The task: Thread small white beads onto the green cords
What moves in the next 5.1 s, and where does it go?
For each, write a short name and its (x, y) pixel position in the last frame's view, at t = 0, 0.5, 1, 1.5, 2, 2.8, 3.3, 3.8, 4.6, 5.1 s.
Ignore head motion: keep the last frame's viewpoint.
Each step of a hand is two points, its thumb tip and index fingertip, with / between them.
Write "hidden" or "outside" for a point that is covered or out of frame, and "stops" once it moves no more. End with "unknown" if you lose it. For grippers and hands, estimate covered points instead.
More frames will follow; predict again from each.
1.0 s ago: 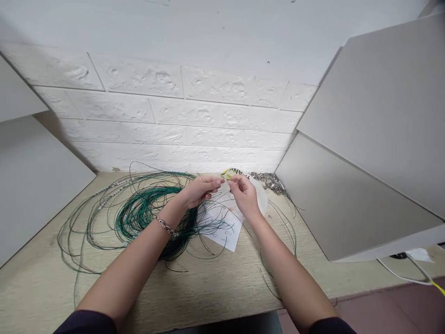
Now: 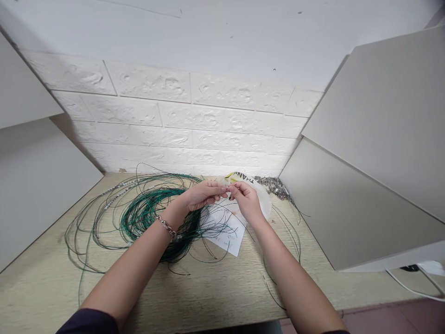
left hand: (228, 191)/(228, 194) (227, 188)/(224, 195) (229, 186)/(226, 193) (230, 184)/(227, 191) (231, 185)/(228, 190) (231, 188)/(229, 191) (230, 189)/(229, 191) (231, 189)/(229, 192) (229, 187)/(226, 192) (216, 171)/(228, 182)

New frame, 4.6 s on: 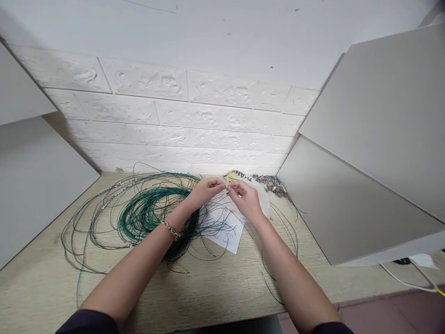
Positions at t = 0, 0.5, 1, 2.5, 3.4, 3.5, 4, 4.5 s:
left hand: (227, 185)/(224, 191) (214, 170)/(227, 180) (219, 175)/(228, 181) (226, 194)/(222, 198) stops
right hand: (229, 189)/(228, 188) (235, 186)/(231, 187) (223, 195)/(219, 200) (227, 192)/(226, 195) (227, 195)/(224, 197) (226, 193)/(223, 197) (225, 192)/(222, 192) (224, 193)/(222, 196)

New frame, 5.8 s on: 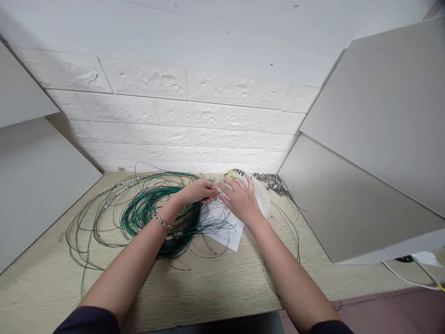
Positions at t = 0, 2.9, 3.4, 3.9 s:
green cord strand: (218, 193) outside outside outside
left hand: (222, 194)/(216, 198) (293, 285)/outside outside outside
right hand: (221, 196)/(217, 186) outside unknown

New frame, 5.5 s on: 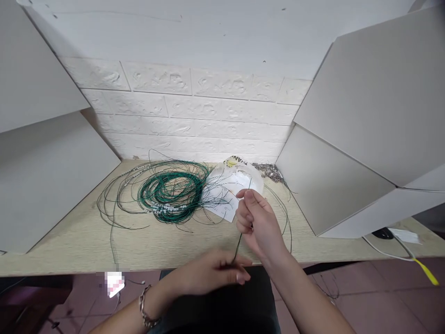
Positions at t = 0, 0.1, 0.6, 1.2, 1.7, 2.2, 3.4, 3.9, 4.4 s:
green cord strand: (238, 243) (235, 234) (226, 218) (229, 236) (227, 220) (237, 225) (215, 220) (217, 217) (218, 217)
right hand: (247, 190)/(239, 199) (246, 186)/(239, 192) (228, 209)/(222, 212) (241, 212)/(235, 228) (233, 218)/(228, 216) (232, 194)/(232, 206) unknown

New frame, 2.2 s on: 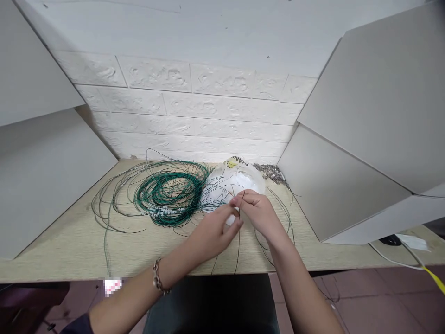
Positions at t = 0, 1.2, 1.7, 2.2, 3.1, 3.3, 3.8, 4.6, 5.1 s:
green cord strand: (238, 232) (215, 224) (217, 221) (218, 221) (216, 213) (215, 212) (212, 213) (214, 215) (214, 217)
left hand: (243, 221)/(241, 215) (220, 192)/(224, 191) (222, 191)/(225, 187) (227, 195)/(229, 193) (222, 186)/(222, 191) (219, 183)/(219, 190) (219, 184)/(218, 189) (220, 185)/(221, 188) (222, 185)/(222, 191)

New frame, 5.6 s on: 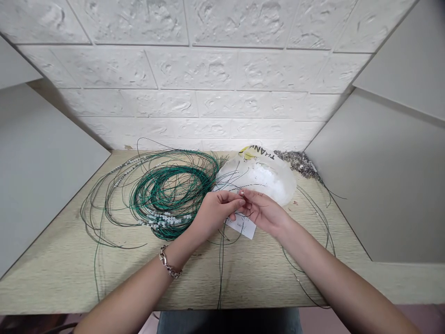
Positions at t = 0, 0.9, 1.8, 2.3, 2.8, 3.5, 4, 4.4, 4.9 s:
green cord strand: (223, 239) (223, 241) (222, 243) (222, 244) (221, 243) (223, 242) (232, 240) (230, 239) (239, 238)
left hand: (247, 202)/(245, 206) (244, 198)/(242, 206) (243, 200)/(240, 209) (245, 199)/(241, 208) (242, 196)/(243, 197) (242, 194)/(239, 195) (239, 192)/(238, 195) (239, 196)/(237, 196) (239, 200)/(240, 196)
right hand: (244, 191)/(241, 194) (243, 193)/(242, 195) (242, 194)/(240, 198) (241, 196)/(239, 199) (242, 195)/(238, 201) (241, 194)/(240, 196) (253, 186)/(253, 190) (244, 194)/(245, 190) (245, 200)/(245, 192)

